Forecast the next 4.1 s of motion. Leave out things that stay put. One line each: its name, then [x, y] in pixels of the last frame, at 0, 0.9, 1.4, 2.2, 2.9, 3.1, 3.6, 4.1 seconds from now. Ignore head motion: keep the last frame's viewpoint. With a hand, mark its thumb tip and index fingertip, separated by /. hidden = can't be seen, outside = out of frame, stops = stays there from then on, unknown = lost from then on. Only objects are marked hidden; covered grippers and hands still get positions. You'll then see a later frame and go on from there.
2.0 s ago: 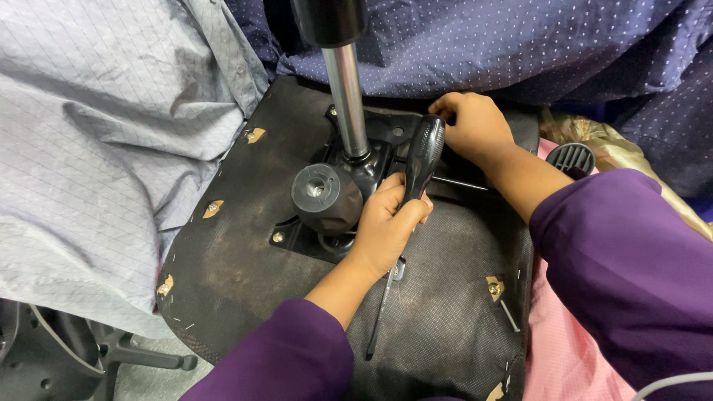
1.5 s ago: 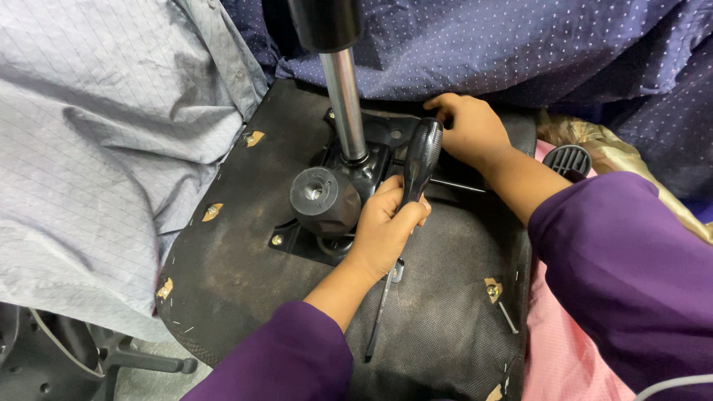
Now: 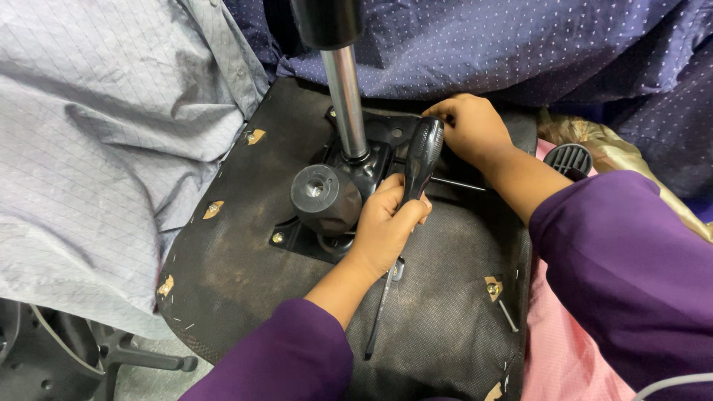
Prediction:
black-handled screwdriver: [410, 200] [410, 201] [409, 201] [412, 196] [480, 173] [529, 132] [528, 106] [525, 92]
left hand: [426, 204]/[426, 218] [425, 205]/[426, 219] [423, 205]/[425, 218] [425, 181]/[433, 195] [478, 232]/[438, 152] [452, 249]/[427, 213] [459, 213]/[422, 159] [478, 202]/[420, 141]
right hand: [436, 124]/[425, 112] [430, 128]/[439, 118] [431, 131]/[431, 117] [448, 153]/[433, 157] [488, 141]/[487, 143] [555, 97]/[552, 98] [564, 75]/[582, 64] [549, 68]/[573, 53]

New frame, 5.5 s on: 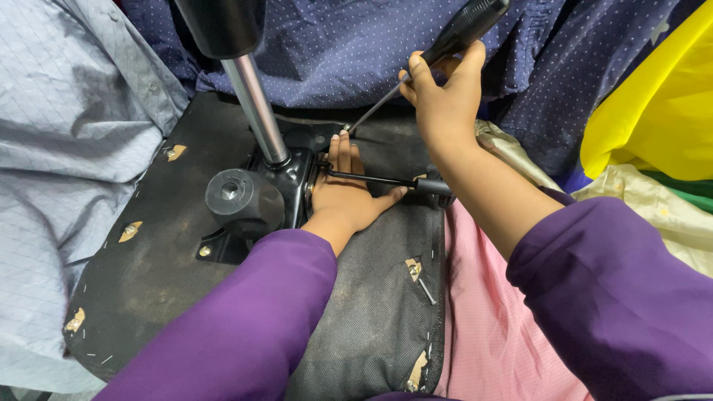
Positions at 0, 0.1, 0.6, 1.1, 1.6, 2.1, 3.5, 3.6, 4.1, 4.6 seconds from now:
black-handled screwdriver: [421, 63] [420, 64] [411, 59] [411, 60] [391, 49] [361, 40] [352, 40] [350, 43] [338, 38] [357, 29]
left hand: [402, 195]/[346, 141] [402, 195]/[346, 142] [402, 193]/[346, 141] [402, 193]/[347, 143] [402, 194]/[348, 143] [401, 195]/[349, 145] [354, 57]/[345, 50] [354, 46]/[349, 45] [354, 34]/[338, 14] [359, 43]/[346, 17]
right hand: [414, 57]/[448, 40] [414, 56]/[449, 39] [406, 53]/[439, 29] [407, 53]/[440, 32] [385, 46]/[419, 9] [350, 29]/[361, 27] [336, 31]/[353, 14] [345, 33]/[348, 15] [331, 41]/[347, 8] [350, 20]/[367, 1]

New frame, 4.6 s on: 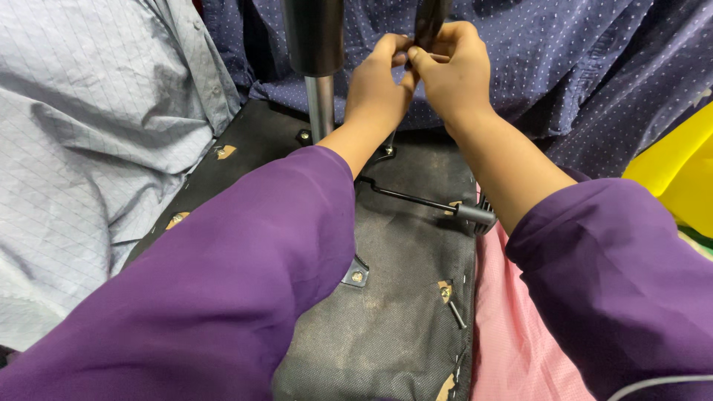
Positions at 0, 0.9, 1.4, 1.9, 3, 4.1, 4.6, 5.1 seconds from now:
left hand: [416, 72]/[407, 47] [411, 180]/[386, 153] [413, 180]/[390, 155] [415, 179]/[395, 165] stops
right hand: [413, 50]/[430, 35] [406, 59]/[423, 43] [407, 58]/[416, 47] [392, 58]/[407, 48] [408, 54]/[411, 40] [404, 54]/[411, 45] [397, 55]/[406, 43] [396, 56]/[405, 46]

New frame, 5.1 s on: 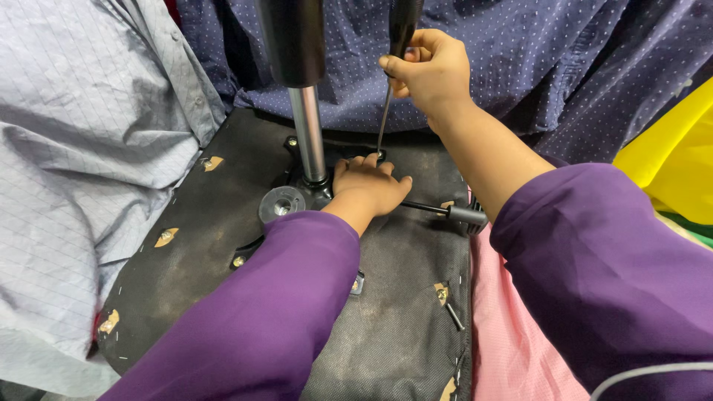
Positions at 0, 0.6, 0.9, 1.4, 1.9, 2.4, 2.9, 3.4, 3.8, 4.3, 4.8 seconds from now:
right hand: [383, 60]/[392, 50] [389, 58]/[393, 49] [381, 59]/[393, 48] [400, 57]/[404, 47] [396, 57]/[402, 46] [397, 56]/[406, 41] [400, 55]/[402, 43] [400, 55]/[406, 34] [403, 57]/[404, 42] [398, 57]/[403, 38] [391, 59]/[413, 48]

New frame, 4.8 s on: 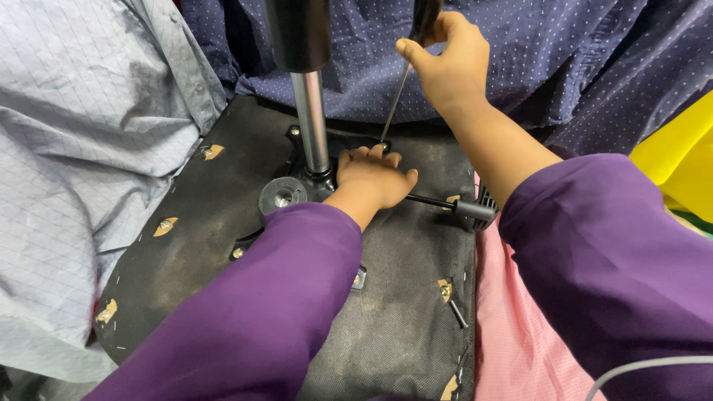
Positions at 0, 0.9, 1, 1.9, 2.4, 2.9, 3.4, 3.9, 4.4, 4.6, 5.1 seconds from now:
black-handled screwdriver: [412, 49] [439, 63] [448, 65] [414, 58] [411, 60] [417, 58] [417, 57] [422, 57] [431, 60] [415, 62] [411, 58]
left hand: [413, 173]/[394, 156] [412, 174]/[392, 157] [412, 171]/[389, 157] [412, 173]/[388, 159] [412, 174]/[390, 157] [411, 175]/[390, 158] [414, 174]/[393, 158] [415, 174]/[393, 154] [413, 116]/[381, 75] [426, 94]/[392, 37] [415, 65]/[408, 54]
right hand: [399, 44]/[422, 33] [445, 44]/[456, 39] [456, 47]/[467, 42] [418, 46]/[420, 22] [411, 48]/[418, 20] [414, 54]/[421, 29] [410, 60]/[428, 30] [411, 58]/[440, 25] [418, 58]/[442, 30] [403, 66]/[425, 43] [416, 54]/[420, 61]

